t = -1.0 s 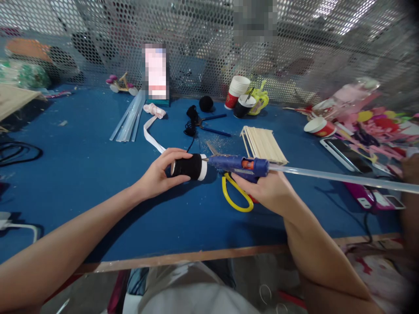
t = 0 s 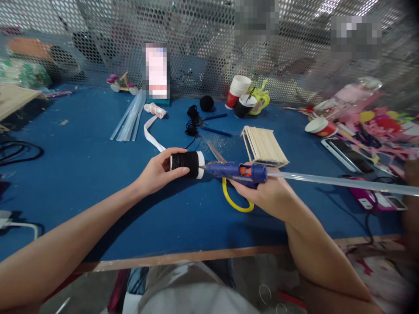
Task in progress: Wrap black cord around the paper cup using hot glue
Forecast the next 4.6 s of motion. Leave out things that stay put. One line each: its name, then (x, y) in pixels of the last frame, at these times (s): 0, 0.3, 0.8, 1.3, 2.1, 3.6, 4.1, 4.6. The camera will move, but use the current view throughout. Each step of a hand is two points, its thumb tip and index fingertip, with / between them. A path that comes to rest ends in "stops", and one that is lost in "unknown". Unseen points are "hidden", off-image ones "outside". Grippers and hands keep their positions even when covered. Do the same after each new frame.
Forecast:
paper cup wrapped in black cord: (187, 164) (187, 164) (188, 166) (190, 168) (187, 163) (189, 170) (195, 175) (196, 176)
blue hot glue gun: (240, 173) (238, 174) (241, 171) (242, 166) (264, 141) (271, 148) stops
black cord strand: (192, 142) (192, 142) (192, 142) (192, 142) hidden (194, 155) (206, 153) (206, 152)
left hand: (188, 171)/(186, 154) (188, 169)/(186, 154) (188, 173)/(187, 154) (189, 179)/(191, 157) (187, 173)/(186, 153) (192, 182)/(192, 156) (194, 182)/(194, 163) (195, 187)/(196, 165)
right hand: (244, 177)/(230, 181) (246, 179)/(230, 182) (247, 176)/(230, 177) (243, 175)/(232, 174) (252, 154)/(256, 152) (198, 163)/(202, 169) (209, 157)/(207, 152) (209, 157)/(206, 153)

